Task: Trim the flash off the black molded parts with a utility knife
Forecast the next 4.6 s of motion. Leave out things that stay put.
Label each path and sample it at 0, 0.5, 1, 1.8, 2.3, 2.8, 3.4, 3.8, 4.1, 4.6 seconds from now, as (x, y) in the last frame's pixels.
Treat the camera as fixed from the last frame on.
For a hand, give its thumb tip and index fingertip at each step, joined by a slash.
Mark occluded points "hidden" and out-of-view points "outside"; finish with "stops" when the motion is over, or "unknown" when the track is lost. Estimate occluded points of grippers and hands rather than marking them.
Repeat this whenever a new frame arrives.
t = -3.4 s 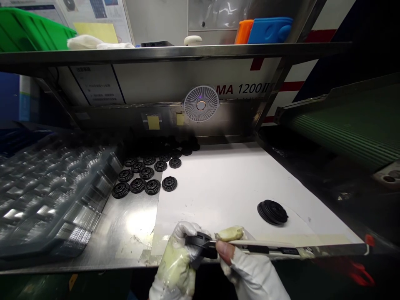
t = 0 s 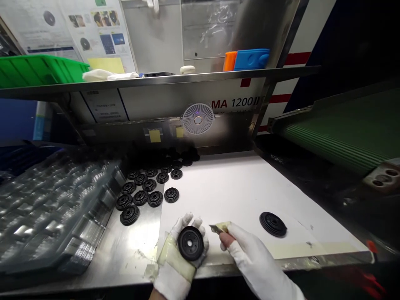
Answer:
utility knife: (217, 230) (202, 236) (205, 239) (203, 238) (199, 244) (195, 243) (196, 243) (201, 239) (194, 245) (195, 245)
black molded disc: (191, 243) (188, 238) (190, 238) (188, 236) (187, 236) (185, 234) (184, 234) (187, 234) (186, 231) (188, 231)
left hand: (186, 218)/(190, 216) (186, 216)/(186, 215) (190, 215)/(189, 215) (186, 215)/(185, 215) (184, 218)/(187, 210) (182, 211)/(180, 212) stops
right hand: (220, 235)/(220, 245) (207, 241)/(207, 251) (210, 245)/(209, 255) (207, 246)/(207, 258) (203, 246)/(202, 257) (199, 246)/(199, 258) (198, 247)/(199, 258) (206, 246)/(203, 253) (198, 249)/(197, 260) (200, 247)/(199, 257)

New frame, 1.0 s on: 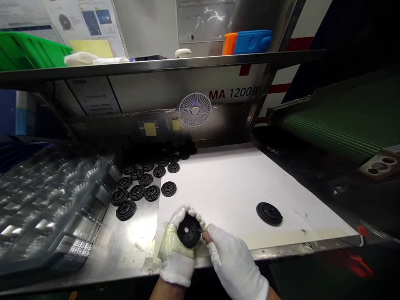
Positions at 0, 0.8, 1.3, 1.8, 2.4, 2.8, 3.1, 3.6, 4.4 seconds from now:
utility knife: (203, 231) (202, 230) (198, 236) (194, 235) (194, 236) (199, 231) (193, 238) (194, 237) (201, 233)
black molded disc: (189, 231) (186, 230) (186, 229) (183, 227) (183, 227) (185, 228) (185, 224) (186, 224) (187, 228)
left hand: (188, 209)/(187, 208) (184, 208)/(183, 209) (182, 212)/(185, 204) (179, 205)/(178, 206) (178, 206)/(177, 206) (182, 208)/(182, 205) (181, 206)/(179, 204) (180, 206)/(179, 205) (184, 209)/(186, 206)
right hand: (208, 237)/(208, 247) (206, 238)/(206, 250) (202, 238)/(201, 249) (197, 239)/(198, 249) (197, 239)/(198, 249) (204, 238)/(202, 244) (196, 241)/(196, 251) (198, 239)/(198, 249) (205, 239)/(202, 246)

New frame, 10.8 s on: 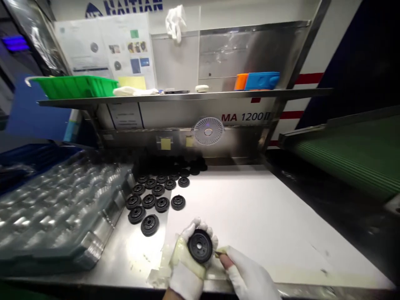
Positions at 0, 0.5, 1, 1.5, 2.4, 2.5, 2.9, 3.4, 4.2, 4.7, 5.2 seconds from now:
utility knife: hidden (206, 260) (210, 256) (212, 248) (203, 257) (207, 253) (210, 250) (203, 258) (211, 251) (210, 253) (204, 257)
left hand: (195, 223)/(196, 222) (195, 223)/(193, 219) (192, 218)/(192, 215) (193, 220)/(191, 216) (193, 219)/(193, 218) (191, 218)/(191, 218) (189, 219)/(190, 219) (190, 220)/(190, 219) (194, 224)/(197, 218) stops

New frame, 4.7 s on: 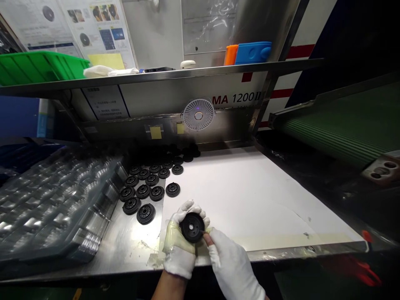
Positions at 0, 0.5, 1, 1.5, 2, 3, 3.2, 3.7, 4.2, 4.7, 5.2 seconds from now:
utility knife: (205, 232) (199, 237) (200, 238) (202, 238) (203, 239) (223, 264) (237, 236) (276, 242) (303, 258) (253, 239) (251, 239)
black molded disc: (192, 227) (191, 226) (191, 226) (192, 227) (193, 229) (189, 229) (190, 230) (208, 257) (207, 263) (206, 267) (204, 268)
left hand: (188, 210)/(190, 203) (188, 208)/(188, 203) (186, 209)/(185, 202) (188, 209)/(189, 203) (190, 211)/(190, 204) (185, 208)/(186, 207) (183, 209)/(186, 208) (195, 230)/(210, 226) (199, 237)/(216, 236) (199, 231)/(225, 262) (201, 231)/(223, 267)
right hand: (209, 236)/(206, 242) (205, 239)/(204, 249) (204, 240)/(204, 251) (206, 241)/(205, 250) (207, 242)/(206, 252) (210, 274)/(221, 273) (233, 251)/(231, 228) (285, 228)/(268, 214) (251, 255)/(241, 252) (219, 245)/(231, 278) (219, 240)/(232, 281)

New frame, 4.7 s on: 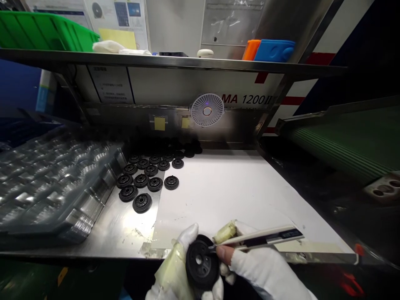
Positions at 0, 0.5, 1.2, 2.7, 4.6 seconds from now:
utility knife: (258, 239) (256, 239) (255, 242) (260, 255) (260, 252)
left hand: (197, 225)/(222, 259) (200, 226)/(221, 264) (200, 230)/(221, 260) (212, 250)/(213, 240) (218, 267)/(216, 248)
right hand: (221, 242)/(231, 276) (222, 237)/(231, 279) (220, 246)/(228, 285) (220, 249)/(219, 246) (231, 252)/(226, 269)

